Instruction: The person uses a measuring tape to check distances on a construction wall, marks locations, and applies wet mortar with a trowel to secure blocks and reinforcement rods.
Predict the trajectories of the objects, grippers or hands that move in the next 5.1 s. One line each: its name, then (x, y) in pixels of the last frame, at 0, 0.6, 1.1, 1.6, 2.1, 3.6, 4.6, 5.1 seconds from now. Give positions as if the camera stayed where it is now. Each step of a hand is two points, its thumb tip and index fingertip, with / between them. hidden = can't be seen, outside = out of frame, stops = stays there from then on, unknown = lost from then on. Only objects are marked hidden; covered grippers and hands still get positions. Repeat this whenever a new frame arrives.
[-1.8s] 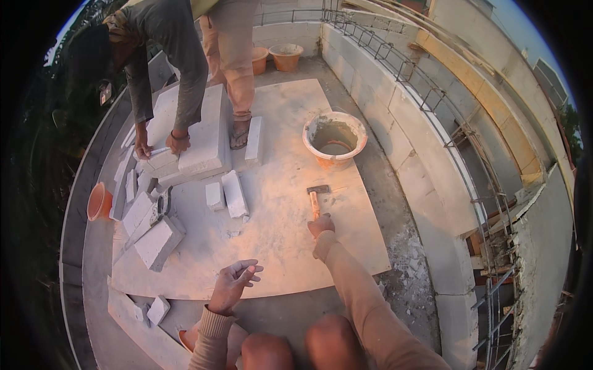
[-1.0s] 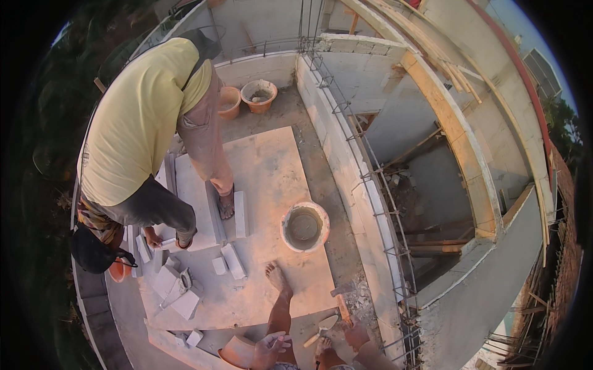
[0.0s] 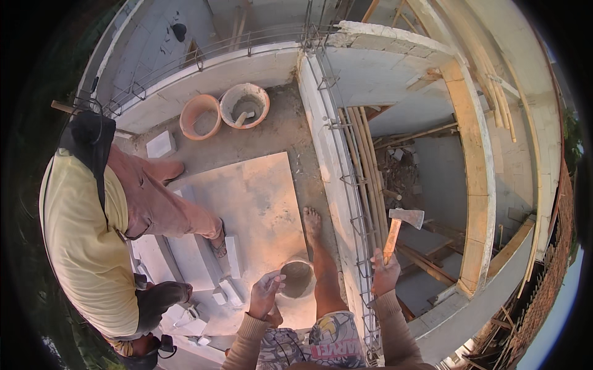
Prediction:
hatchet with orange wooden handle: (394, 236) (374, 143) (367, 136) (365, 137) (361, 143) (357, 146) (351, 143) (357, 145)
left hand: (279, 277)/(279, 272) (324, 149)/(322, 153) (320, 150)/(314, 154) (317, 129)/(316, 147) (330, 136)/(323, 147) (324, 141)/(311, 144) (321, 146)/(314, 150) (334, 135)/(322, 145)
right hand: (377, 253)/(375, 256) (362, 150)/(361, 156) (358, 141)/(353, 148) (355, 142)/(350, 148) (349, 143)/(345, 151) (347, 146)/(341, 154) (349, 146)/(347, 154) (356, 150)/(353, 156)

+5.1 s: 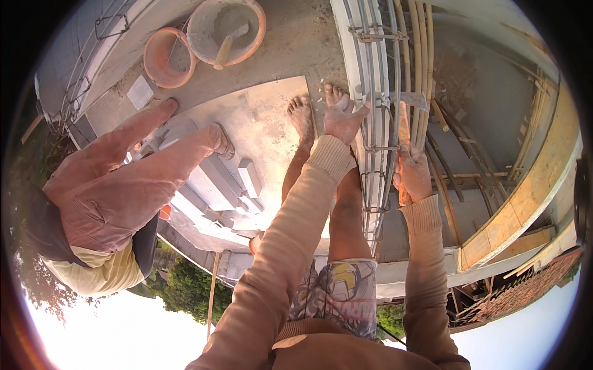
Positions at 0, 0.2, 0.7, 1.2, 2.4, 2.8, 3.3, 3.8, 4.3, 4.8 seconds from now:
hatchet with orange wooden handle: (405, 134) (413, 133) (420, 127) (423, 130) (413, 132) (414, 139) (413, 140) (413, 139) (408, 143) (405, 145)
left hand: (373, 103)/(353, 97) (379, 111)/(355, 98) (388, 114)/(364, 98) (382, 115)/(365, 98) (386, 114)/(375, 112) (377, 123)/(374, 115) (372, 120)/(371, 117) (372, 119)/(371, 115) (366, 117)/(368, 111) (363, 114)/(365, 111)
right hand: (399, 144)/(392, 150) (410, 145)/(401, 148) (421, 152)/(412, 146) (424, 146)/(418, 148) (417, 151)/(409, 156) (413, 150)/(406, 158) (410, 146)/(402, 157) (408, 146)/(401, 158) (402, 152)/(396, 161) (402, 153)/(394, 165)

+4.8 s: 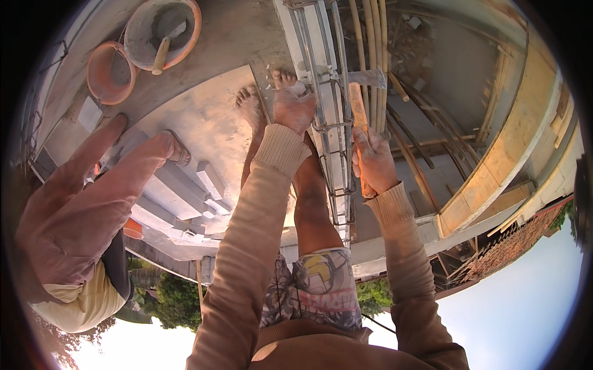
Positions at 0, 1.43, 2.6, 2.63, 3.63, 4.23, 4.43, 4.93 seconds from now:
hatchet with orange wooden handle: (359, 118) (429, 162) (283, 204) (287, 205) (309, 224) (295, 240) (309, 227) (383, 131)
left hand: (311, 93)/(313, 90) (283, 106)/(285, 104) (266, 196)/(271, 188) (268, 200)/(273, 192) (241, 168)/(233, 152) (272, 89)/(271, 78) (275, 82)/(280, 82) (276, 72)/(286, 79)
right hand: (357, 127)/(351, 141) (396, 164)/(389, 171) (283, 225)/(293, 216) (285, 228)/(294, 220) (308, 243)/(316, 238) (291, 253)/(301, 251) (301, 245)/(312, 245) (371, 164)/(371, 165)

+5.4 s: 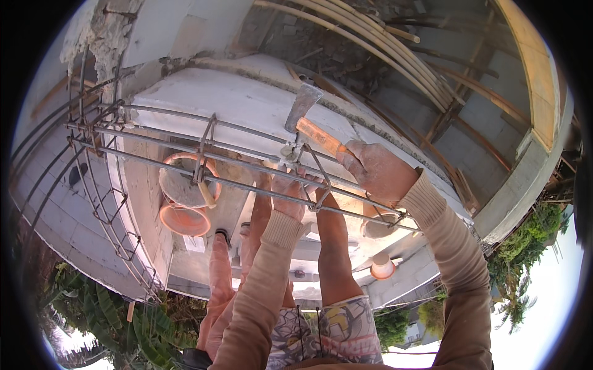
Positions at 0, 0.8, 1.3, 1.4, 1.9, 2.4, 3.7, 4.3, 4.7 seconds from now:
hatchet with orange wooden handle: (324, 140) (324, 139) (327, 136) (327, 133) (330, 135) (333, 134) (343, 173) (337, 171) (337, 171)
left hand: (297, 165)/(295, 152) (281, 160)/(298, 144) (306, 162)/(292, 143) (301, 160)/(294, 142) (275, 163)/(296, 147) (265, 153)/(284, 139) (271, 185)/(266, 176) (270, 168)/(273, 162) (252, 167)/(250, 154)
right hand: (344, 153)/(354, 157) (345, 159)/(357, 164) (347, 155)/(359, 166) (348, 150)/(359, 164) (348, 147)/(357, 164) (348, 154)/(357, 167) (339, 183)/(344, 185) (344, 178)/(354, 177) (333, 177)/(337, 177)

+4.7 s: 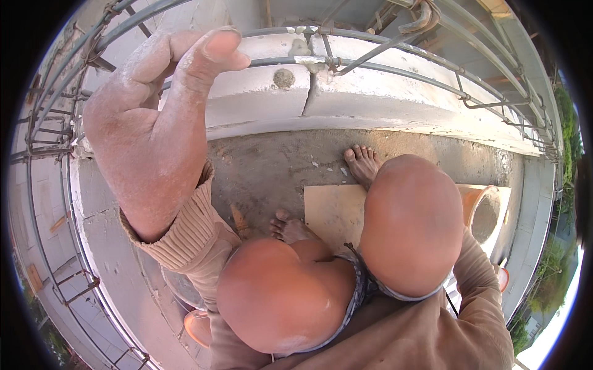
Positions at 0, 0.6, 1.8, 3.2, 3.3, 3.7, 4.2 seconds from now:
left hand: (220, 47)/(218, 52) (180, 179)/(150, 152) (317, 99)/(299, 22) (334, 81)/(324, 34) (335, 84)/(326, 29) (322, 93)/(314, 19) (326, 89)/(323, 18)
right hand: (404, 176)/(409, 174) (370, 142)/(359, 151) (366, 107)/(377, 37) (360, 97)/(372, 29) (364, 98)/(377, 32) (365, 97)/(382, 30) (352, 97)/(370, 35)

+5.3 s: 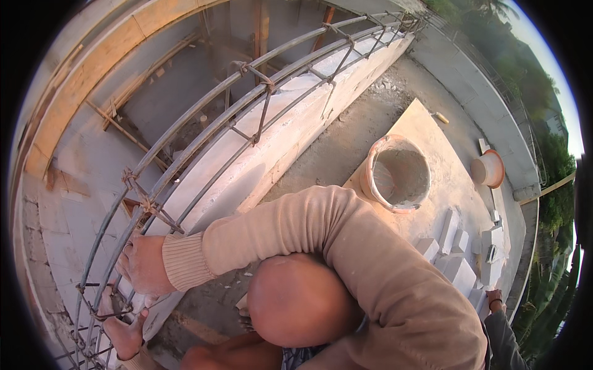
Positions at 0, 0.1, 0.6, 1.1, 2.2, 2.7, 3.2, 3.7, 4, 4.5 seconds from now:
mortar trowel with wooden handle: hidden hidden hidden outside outside (180, 360) (173, 348) (174, 308) (186, 291) (201, 276)
left hand: (147, 312)/(110, 286) (146, 314)/(109, 288) (156, 331)/(131, 330) outside outside outside (211, 367)/(188, 369) (211, 315)/(179, 327) (216, 293)/(188, 308) (232, 270)/(204, 289)
right hand: (157, 298)/(132, 262) (156, 295)/(133, 265) (157, 290)/(128, 252) (155, 279)/(124, 242) (152, 279)/(123, 246) (161, 278)/(124, 242) (158, 284)/(122, 247) (160, 285)/(122, 246) (162, 281)/(124, 244) (159, 287)/(122, 250)

